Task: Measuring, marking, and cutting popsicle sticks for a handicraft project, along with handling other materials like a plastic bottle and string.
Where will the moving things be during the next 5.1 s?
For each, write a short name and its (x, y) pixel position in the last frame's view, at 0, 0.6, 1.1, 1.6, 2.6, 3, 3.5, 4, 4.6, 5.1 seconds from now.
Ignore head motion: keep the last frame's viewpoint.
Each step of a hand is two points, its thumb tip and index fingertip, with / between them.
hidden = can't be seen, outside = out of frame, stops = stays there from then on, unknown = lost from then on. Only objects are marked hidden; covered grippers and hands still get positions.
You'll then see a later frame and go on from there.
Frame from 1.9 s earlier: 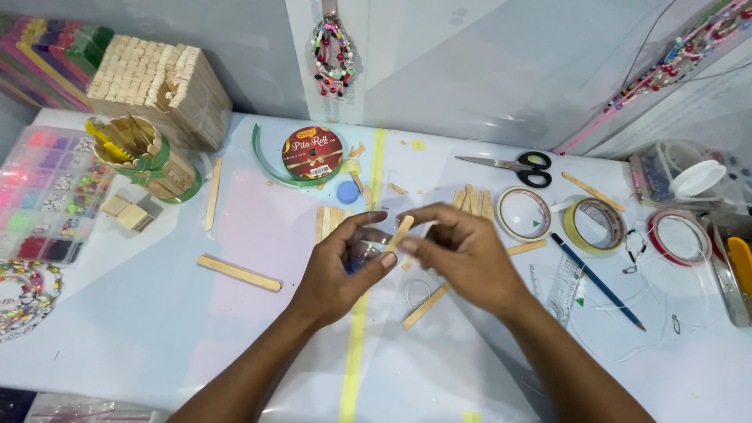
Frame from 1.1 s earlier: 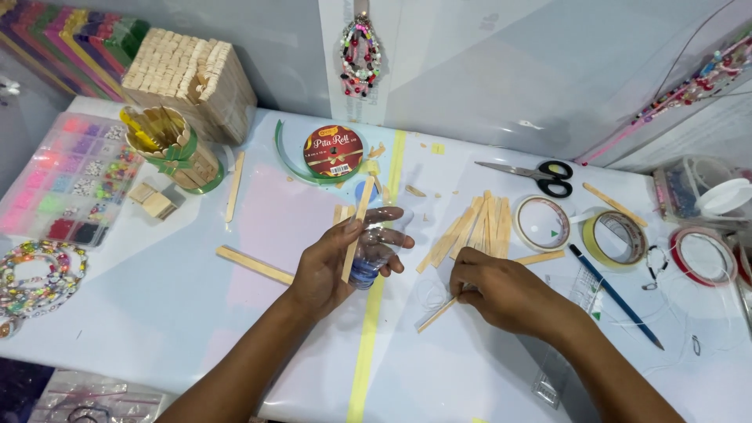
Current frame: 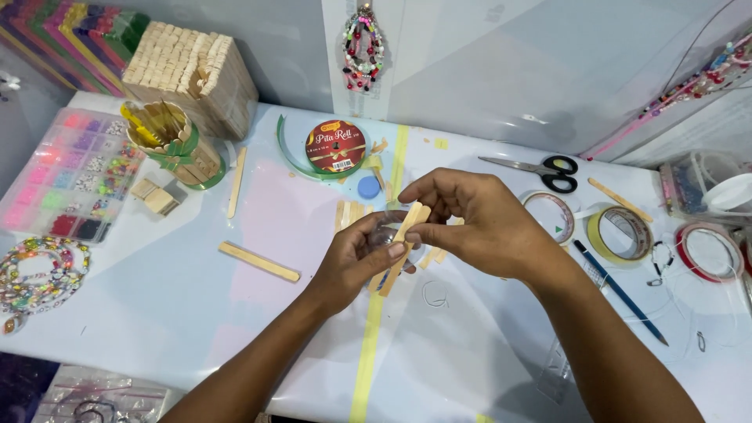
wooden popsicle stick: (395, 244) (396, 243) (406, 237) (408, 235) (405, 233) stops
wooden popsicle stick: (404, 251) (403, 247) (415, 241) stops
left hand: (401, 247)/(410, 219) (404, 249)/(408, 203) (402, 296)/(402, 199) (403, 294)/(403, 198) (399, 293)/(403, 198) (400, 297)/(402, 200) (400, 297)/(406, 200) (396, 296)/(407, 200) (395, 293)/(404, 200) (395, 290)/(401, 195)
right hand: (408, 233)/(401, 205) (410, 230)/(402, 204) (419, 226)/(410, 197) (421, 225)/(412, 196) (418, 221)/(410, 194) (419, 223)/(410, 194) (418, 222)/(410, 197) (414, 224)/(406, 202) stops

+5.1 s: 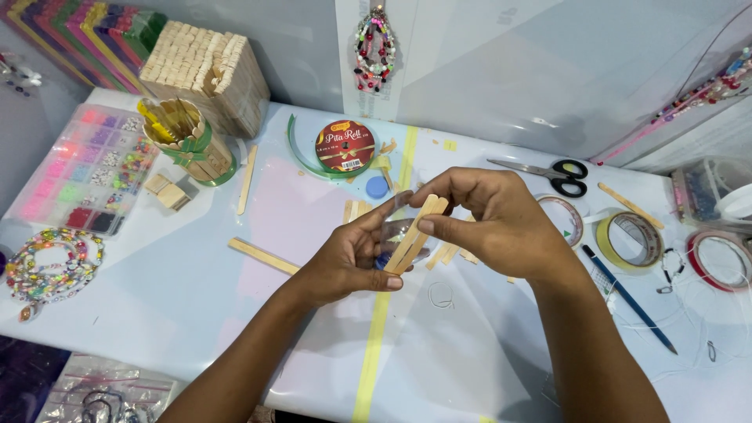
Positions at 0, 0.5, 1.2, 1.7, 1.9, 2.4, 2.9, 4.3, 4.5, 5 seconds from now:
left hand: (402, 287)/(409, 194) (408, 273)/(396, 181) (410, 276)/(399, 185) (408, 275)/(401, 191) (407, 274)/(402, 190) (408, 275)/(402, 192) (407, 276)/(404, 192) (404, 277)/(402, 197) stops
right hand: (418, 225)/(412, 206) (422, 217)/(414, 204) (423, 216)/(415, 205) (420, 224)/(410, 214) (420, 225)/(409, 215) (420, 226)/(414, 216) (419, 220)/(411, 209) (421, 209)/(414, 196) stops

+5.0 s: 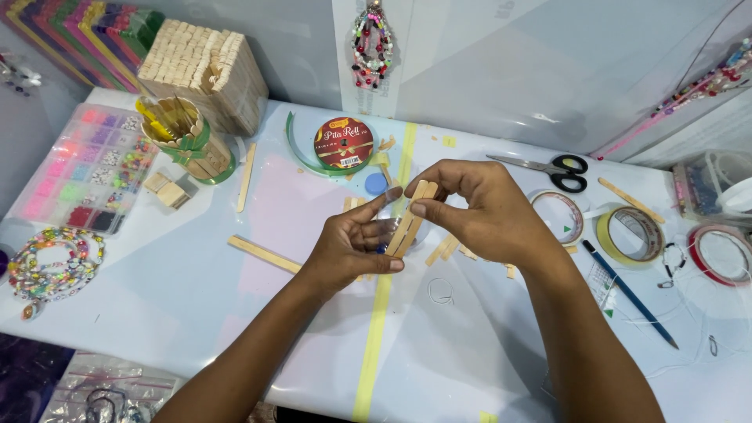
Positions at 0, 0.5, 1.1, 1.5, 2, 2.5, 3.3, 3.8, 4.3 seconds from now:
clear cut plastic bottle with blue neck: (391, 224) (390, 225) (391, 225) (392, 224) (395, 227) (405, 248) stops
left hand: (399, 270)/(396, 193) (398, 269)/(393, 194) (403, 271)/(397, 192) (404, 269)/(398, 193) (407, 271)/(405, 194) (398, 283)/(420, 213) stops

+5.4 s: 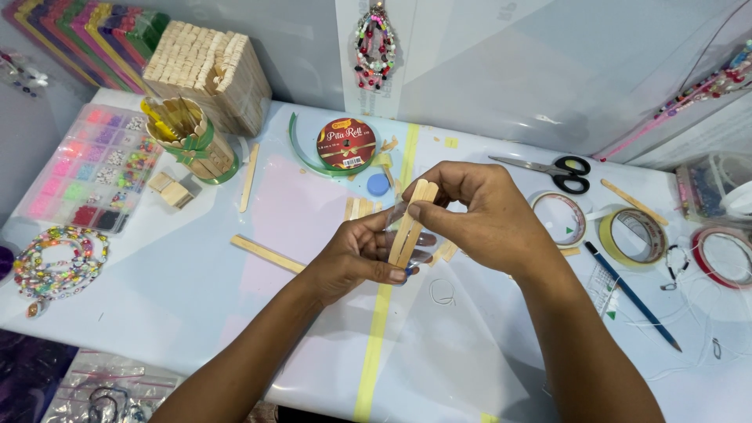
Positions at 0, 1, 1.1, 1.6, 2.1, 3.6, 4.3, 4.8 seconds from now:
left hand: (406, 281)/(417, 202) (416, 282)/(406, 185) (419, 290)/(404, 182) (421, 284)/(406, 178) (422, 284)/(409, 185) (416, 280)/(405, 206) (418, 277)/(406, 211) (423, 284)/(410, 210)

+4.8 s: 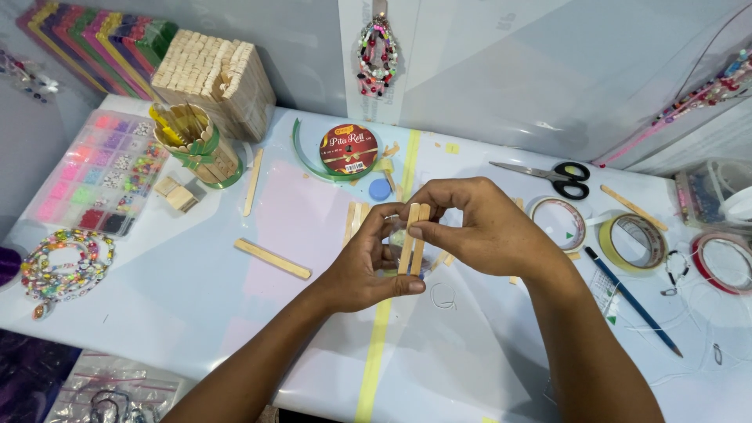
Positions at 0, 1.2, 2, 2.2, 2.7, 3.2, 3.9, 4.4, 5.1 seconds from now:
clear cut plastic bottle with blue neck: (403, 243) (405, 248) (320, 213) (301, 215) (311, 217) (296, 205) (294, 200) (291, 197) (289, 194)
wooden popsicle stick: (408, 239) (411, 229) (420, 263) (416, 254) (438, 185) stops
wooden popsicle stick: (419, 240) (423, 233) (430, 265) (426, 256) (448, 187) (448, 188) (446, 192) stops
left hand: (424, 287)/(411, 213) (400, 233)/(415, 196) (338, 197)/(308, 170) (315, 186)/(281, 173) (326, 191)/(294, 176) (309, 183)/(276, 169) (312, 183)/(272, 160) (307, 181)/(268, 157) (308, 191)/(266, 157)
right hand: (416, 229)/(400, 218) (428, 213)/(418, 206) (425, 247)/(418, 233) (421, 238)/(418, 223) (444, 170)/(447, 156) (456, 173)/(457, 158) (461, 172)/(455, 162) (459, 172)/(456, 159) (534, 187)/(526, 178)

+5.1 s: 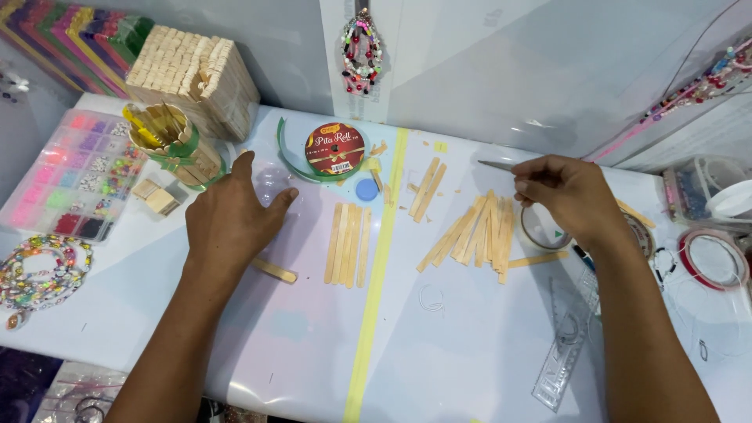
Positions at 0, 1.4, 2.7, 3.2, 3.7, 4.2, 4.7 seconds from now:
wooden popsicle stick: (423, 187) (426, 188) (458, 258) (456, 272) (449, 276) (429, 288) (396, 291)
wooden popsicle stick: (431, 193) (433, 193) hidden hidden hidden (436, 292) (430, 311)
left hand: (291, 193)/(248, 157) (302, 196)/(261, 153) (293, 199)/(247, 151) (291, 201)/(248, 152) (286, 199)/(246, 152) (421, 296)/(416, 269) (401, 313)/(394, 279)
right hand: (521, 186)/(513, 177) (434, 180)/(448, 188) (447, 236)/(451, 242) (449, 250)/(453, 254) (442, 255)/(444, 258) (431, 271)/(431, 268) (419, 286)/(425, 290)

